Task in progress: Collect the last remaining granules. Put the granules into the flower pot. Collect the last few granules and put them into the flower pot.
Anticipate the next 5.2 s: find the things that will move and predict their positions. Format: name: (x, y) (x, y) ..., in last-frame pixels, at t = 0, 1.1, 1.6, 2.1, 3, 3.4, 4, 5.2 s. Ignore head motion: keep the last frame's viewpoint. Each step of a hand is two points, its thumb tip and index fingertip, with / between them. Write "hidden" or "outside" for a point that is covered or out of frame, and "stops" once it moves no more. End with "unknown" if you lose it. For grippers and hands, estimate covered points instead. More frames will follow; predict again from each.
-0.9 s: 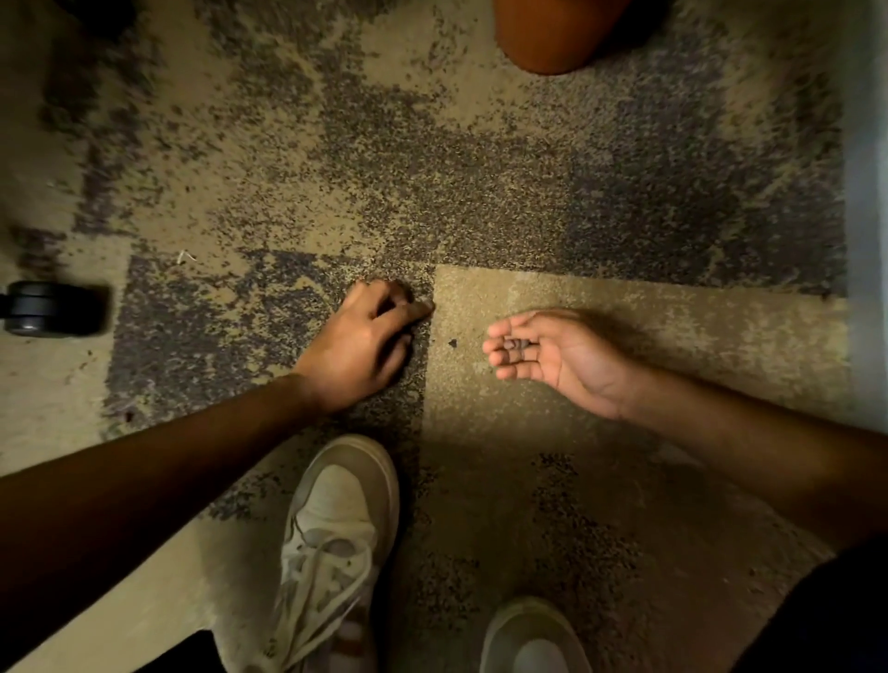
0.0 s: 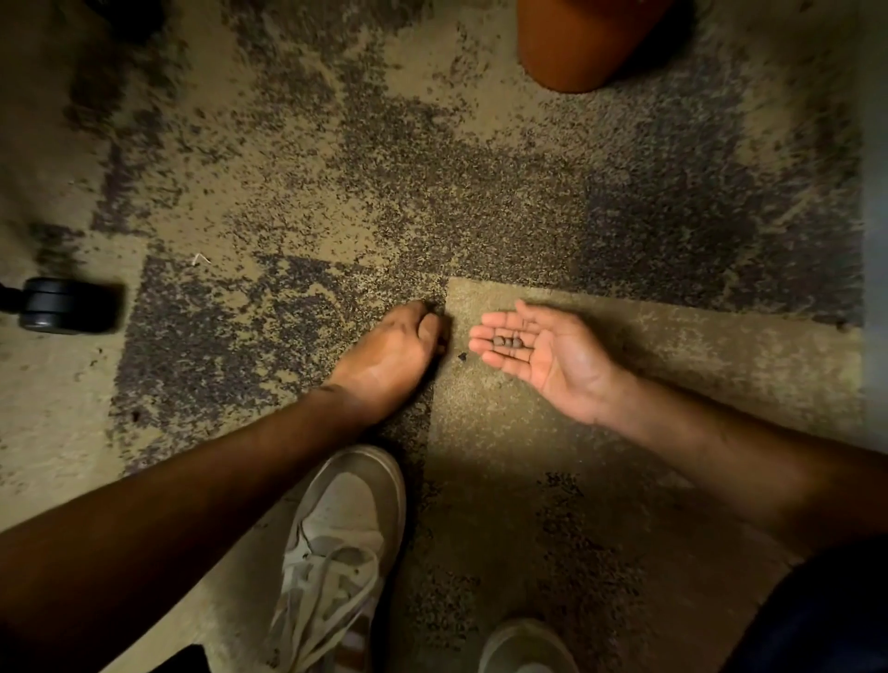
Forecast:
handful of brown clay granules: (508, 341) (703, 11) hidden hidden hidden hidden hidden hidden
left hand: (429, 350)/(431, 314) outside outside outside (504, 47)/(516, 8) (406, 266)/(400, 210) (406, 268)/(402, 214) (480, 213)/(465, 154)
right hand: (511, 306)/(479, 323) outside outside outside (630, 66)/(612, 65) (472, 346)/(449, 320) (431, 396)/(415, 395) outside

